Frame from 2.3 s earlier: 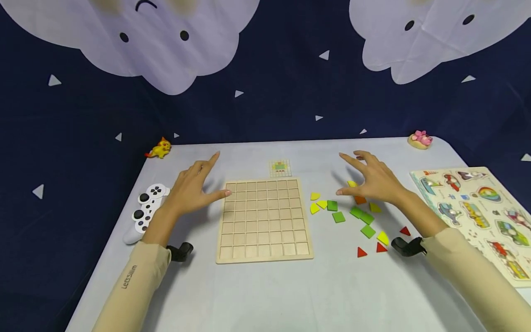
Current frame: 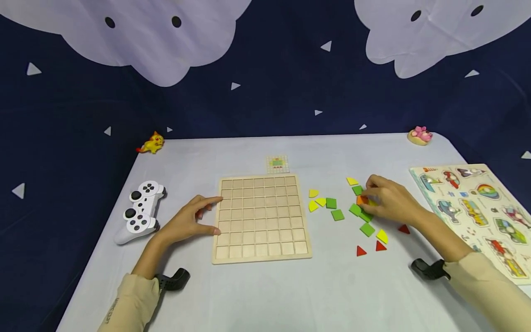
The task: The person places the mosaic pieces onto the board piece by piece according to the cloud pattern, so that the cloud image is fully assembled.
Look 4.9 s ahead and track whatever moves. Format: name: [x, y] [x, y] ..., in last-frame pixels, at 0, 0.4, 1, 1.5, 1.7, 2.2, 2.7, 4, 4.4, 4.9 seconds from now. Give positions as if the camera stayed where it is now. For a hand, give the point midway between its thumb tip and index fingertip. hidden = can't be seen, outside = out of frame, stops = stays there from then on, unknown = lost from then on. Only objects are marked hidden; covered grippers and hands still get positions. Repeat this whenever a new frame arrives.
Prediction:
orange square tile: [362, 200] [345, 194] [298, 193] [272, 192] [265, 192] [259, 192] stops
right hand: [362, 203] [346, 198] [299, 195] [273, 194] [267, 193] [259, 192] [259, 193] [323, 204] stops

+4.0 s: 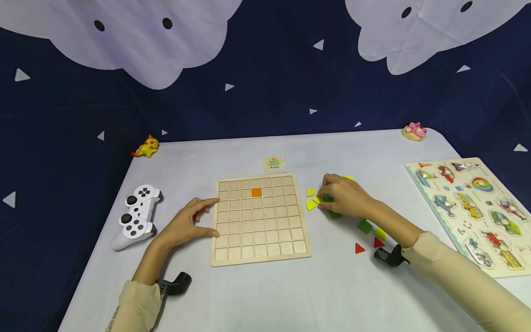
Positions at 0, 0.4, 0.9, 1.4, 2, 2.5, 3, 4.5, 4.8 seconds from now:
yellow quarter-circle tile: [317, 200] [318, 199] [316, 198] [291, 193] [257, 192] [246, 193] stops
right hand: [320, 203] [322, 203] [320, 199] [296, 195] [260, 194] [249, 194] [248, 195] [314, 205] [314, 206]

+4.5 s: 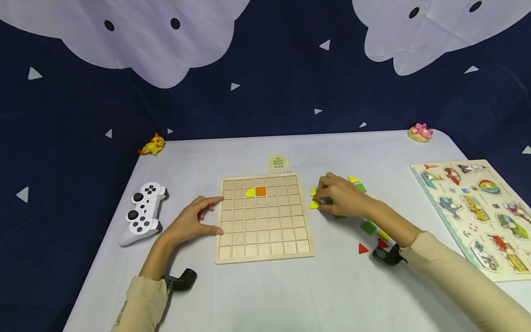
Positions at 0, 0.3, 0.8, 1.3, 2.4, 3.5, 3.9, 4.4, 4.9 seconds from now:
yellow quarter-circle tile: [314, 205] [314, 205] [313, 205] [314, 199] [251, 200] [238, 204] stops
right hand: [317, 205] [318, 206] [318, 207] [319, 200] [256, 201] [241, 205] [250, 199] [305, 190] [315, 194]

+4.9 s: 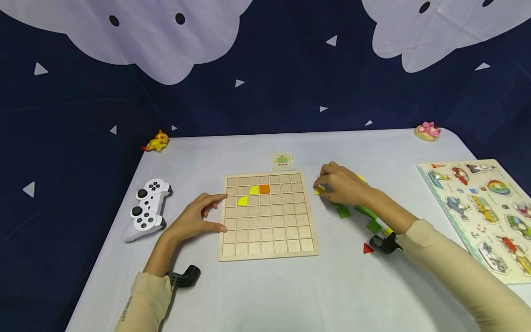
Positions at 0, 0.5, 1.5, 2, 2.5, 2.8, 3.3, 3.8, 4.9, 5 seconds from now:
yellow quarter-circle tile: [318, 191] [320, 190] [309, 190] [278, 198] [255, 206] [243, 209] stops
right hand: [319, 192] [324, 193] [313, 194] [283, 201] [260, 210] [249, 212] [245, 213] [246, 212] [254, 203] [264, 198]

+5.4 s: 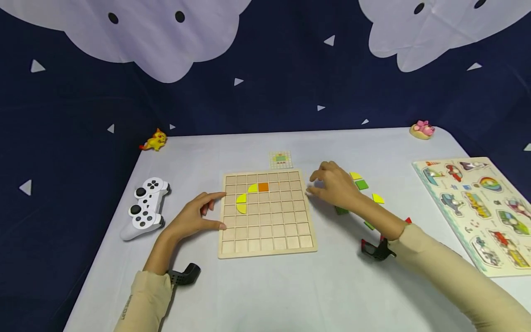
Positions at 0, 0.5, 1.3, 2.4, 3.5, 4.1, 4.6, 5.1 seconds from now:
yellow quarter-circle tile: [356, 176] [356, 176] [353, 174] [299, 175] [271, 185] stops
right hand: [310, 186] [350, 176] [356, 177] [301, 181] [274, 190] [277, 186] [323, 179] [367, 186]

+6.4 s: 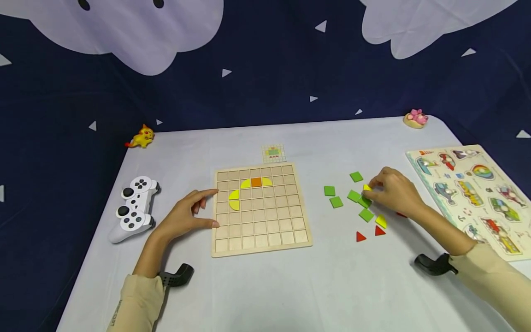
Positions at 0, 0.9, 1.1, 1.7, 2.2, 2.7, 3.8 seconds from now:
yellow quarter-circle tile: [368, 188] [322, 188] [316, 188] [299, 189] [284, 189] [278, 189] [280, 192]
right hand: [369, 191] [324, 191] [318, 192] [300, 193] [285, 193] [279, 192] [322, 185]

